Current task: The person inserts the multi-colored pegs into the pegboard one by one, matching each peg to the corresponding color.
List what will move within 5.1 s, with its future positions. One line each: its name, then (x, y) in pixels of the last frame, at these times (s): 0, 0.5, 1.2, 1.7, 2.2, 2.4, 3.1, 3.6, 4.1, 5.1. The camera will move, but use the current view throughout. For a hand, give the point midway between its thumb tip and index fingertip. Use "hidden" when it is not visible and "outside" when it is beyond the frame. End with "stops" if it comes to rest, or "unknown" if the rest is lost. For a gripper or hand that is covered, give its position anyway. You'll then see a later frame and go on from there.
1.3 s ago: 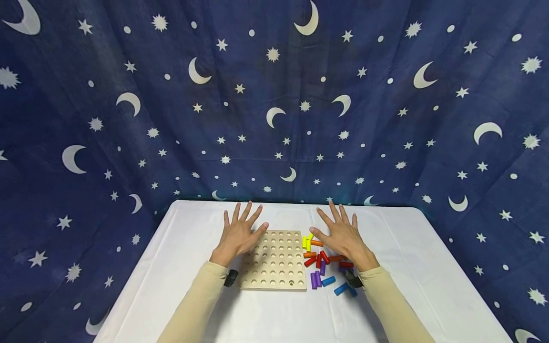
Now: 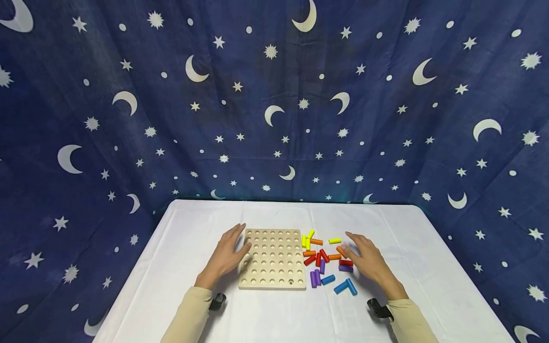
orange peg: (341, 252) (341, 252) (341, 251) (340, 251) (339, 244) (337, 240) (314, 233) (297, 228) (283, 228) (262, 225)
left hand: (248, 234) (244, 245) (243, 254) (244, 256) unknown
right hand: (347, 241) (352, 249) (349, 256) (347, 257) (346, 247) (342, 242) (315, 235) (299, 228) (284, 227) (262, 226)

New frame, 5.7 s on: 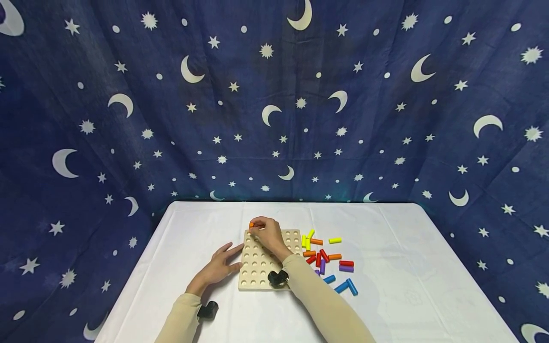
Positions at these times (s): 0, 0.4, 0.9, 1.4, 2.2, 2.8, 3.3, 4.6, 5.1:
right hand: (251, 228) (249, 228) (249, 230) (255, 223) (276, 224) (295, 231) (321, 232) (348, 250) (343, 254)

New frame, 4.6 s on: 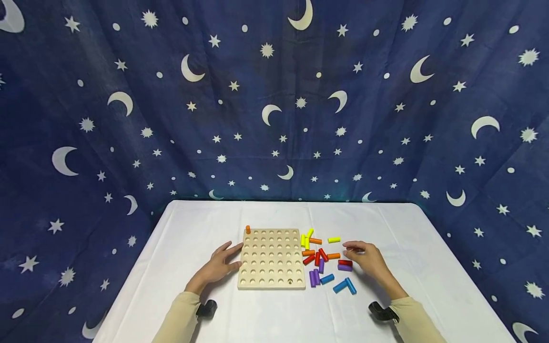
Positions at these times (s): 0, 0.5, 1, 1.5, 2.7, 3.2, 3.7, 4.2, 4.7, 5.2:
orange peg: (334, 256) (334, 256) (334, 256) (334, 255) (331, 238) (322, 233) (312, 233) (302, 231) (289, 232) (278, 232)
right hand: (347, 249) (342, 253) (341, 255) (342, 257) (338, 238) (327, 232) (316, 229) (305, 229) (291, 232) (278, 232)

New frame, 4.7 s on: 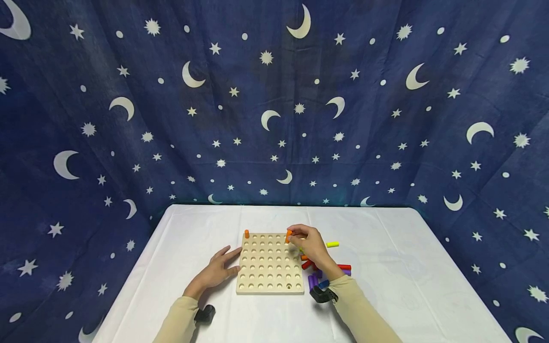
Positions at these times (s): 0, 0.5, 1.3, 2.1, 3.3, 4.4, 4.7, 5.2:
orange peg: (288, 235) (277, 235) (261, 231) (256, 228) (255, 233) stops
right hand: (290, 235) (277, 235) (261, 232) (256, 231) (255, 234) (267, 228) (275, 229) (294, 233)

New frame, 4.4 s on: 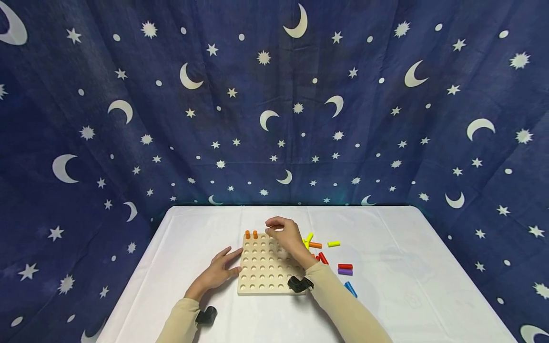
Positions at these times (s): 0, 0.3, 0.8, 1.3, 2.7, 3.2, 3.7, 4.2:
right hand: (267, 229) (275, 230) (294, 233) (311, 237) (323, 249) stops

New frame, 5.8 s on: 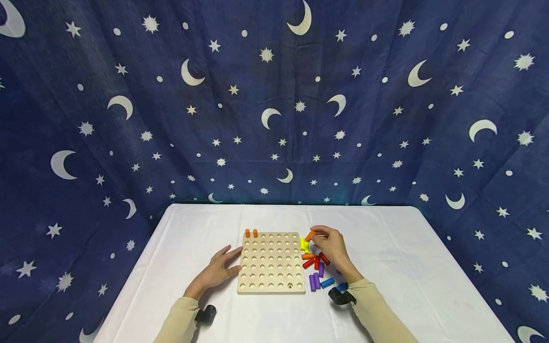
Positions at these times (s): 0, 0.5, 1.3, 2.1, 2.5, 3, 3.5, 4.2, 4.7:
orange peg: (311, 235) (300, 236) (283, 232) (267, 230) (265, 230) stops
right hand: (313, 234) (302, 235) (282, 233) (267, 231) (265, 232) (264, 232) (265, 233) (272, 229) (282, 228)

